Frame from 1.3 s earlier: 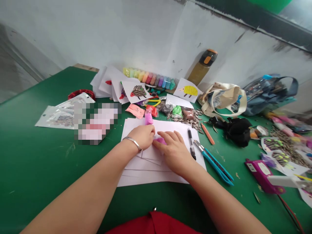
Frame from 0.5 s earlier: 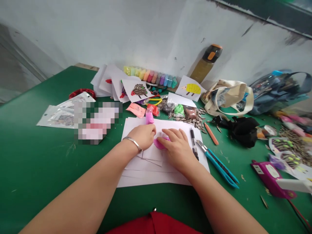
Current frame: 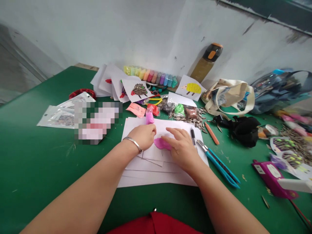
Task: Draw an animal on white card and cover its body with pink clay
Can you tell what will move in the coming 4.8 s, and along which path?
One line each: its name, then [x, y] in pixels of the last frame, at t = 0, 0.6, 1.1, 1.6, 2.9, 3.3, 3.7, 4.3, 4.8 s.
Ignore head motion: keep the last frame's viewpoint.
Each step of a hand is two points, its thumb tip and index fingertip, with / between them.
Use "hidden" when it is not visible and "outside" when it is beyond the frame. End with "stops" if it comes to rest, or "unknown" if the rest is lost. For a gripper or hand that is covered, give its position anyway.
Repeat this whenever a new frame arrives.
white card with animal drawing: [158, 151] [159, 151] [159, 151] [160, 152] [162, 152] [167, 151] stops
left hand: [153, 132]/[155, 136] [153, 132]/[155, 136] [153, 132]/[154, 136] [156, 135]/[155, 137] [155, 138]/[154, 142] [165, 161]/[168, 146] [164, 158]/[167, 145] [163, 157]/[166, 143] [163, 160]/[167, 146]
right hand: [174, 144]/[161, 139] [174, 146]/[162, 140] [177, 146]/[162, 141] [177, 151]/[160, 149] [184, 152]/[171, 145] [185, 156]/[172, 148] [181, 155]/[169, 148] [178, 154]/[166, 147] [182, 155]/[169, 151]

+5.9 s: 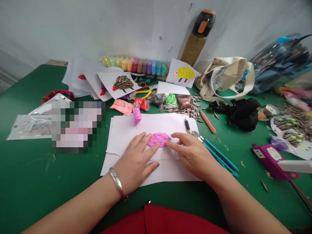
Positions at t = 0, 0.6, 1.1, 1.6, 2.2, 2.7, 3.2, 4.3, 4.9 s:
right hand: [180, 149]/[166, 144] [181, 148]/[166, 145] [183, 147]/[167, 141] [183, 145]/[168, 139] [180, 146]/[168, 140] [181, 147]/[167, 139] [179, 146]/[164, 139] [177, 144]/[161, 133] [175, 144]/[160, 134]

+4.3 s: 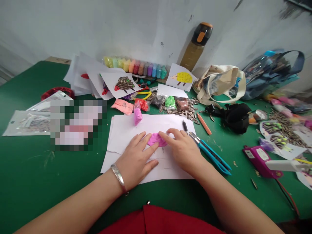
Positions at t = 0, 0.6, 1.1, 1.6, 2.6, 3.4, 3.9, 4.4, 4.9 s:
right hand: [175, 144]/[160, 133] [174, 144]/[159, 134] [173, 144]/[159, 134] [170, 143]/[155, 133] [169, 143]/[154, 132] [181, 143]/[166, 130] [179, 143]/[165, 131] [181, 143]/[165, 133] [181, 145]/[165, 136]

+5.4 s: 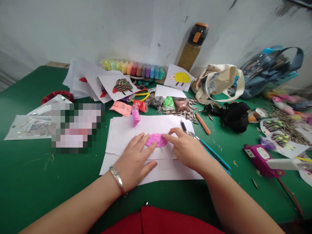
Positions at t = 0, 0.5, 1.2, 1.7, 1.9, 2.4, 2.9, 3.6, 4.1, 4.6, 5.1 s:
right hand: [179, 145]/[163, 136] [177, 145]/[160, 135] [175, 144]/[159, 134] [175, 142]/[159, 132] [167, 140]/[154, 133] [163, 140]/[152, 135] [165, 140]/[153, 135] [175, 143]/[161, 132] [174, 142]/[162, 132] [167, 145]/[162, 135] [162, 153]/[161, 134]

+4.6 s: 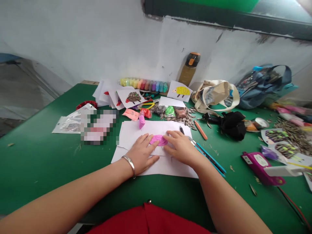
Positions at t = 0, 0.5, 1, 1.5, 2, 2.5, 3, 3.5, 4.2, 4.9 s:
white card with animal drawing: [158, 148] [158, 147] [157, 147] [156, 147] [151, 146] [150, 147] [152, 147] stops
left hand: [157, 156]/[158, 142] [158, 155]/[158, 140] [155, 152]/[155, 141] [155, 152]/[155, 139] [146, 140]/[150, 134] [144, 141]/[151, 137] [147, 144]/[154, 140] [151, 148]/[155, 143] [150, 148]/[154, 142] [149, 144]/[153, 138]
right hand: [166, 145]/[162, 137] [161, 150]/[162, 136] [159, 152]/[157, 138] [159, 153]/[157, 139] [155, 156]/[153, 139] [151, 156]/[149, 142] [159, 154]/[155, 142] [162, 156]/[156, 145] [158, 156]/[156, 140] [157, 150]/[157, 137]

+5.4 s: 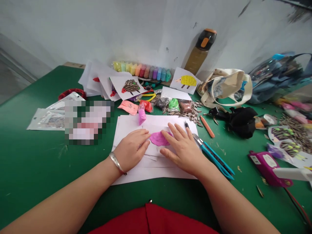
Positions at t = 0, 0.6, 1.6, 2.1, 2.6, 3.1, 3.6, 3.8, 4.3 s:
right hand: [161, 150]/[161, 133] [164, 146]/[163, 132] [170, 144]/[169, 133] [169, 144]/[168, 135] [168, 144]/[166, 136] [164, 144]/[162, 136] [165, 147]/[164, 131] [160, 149]/[161, 130] [162, 145]/[160, 130]

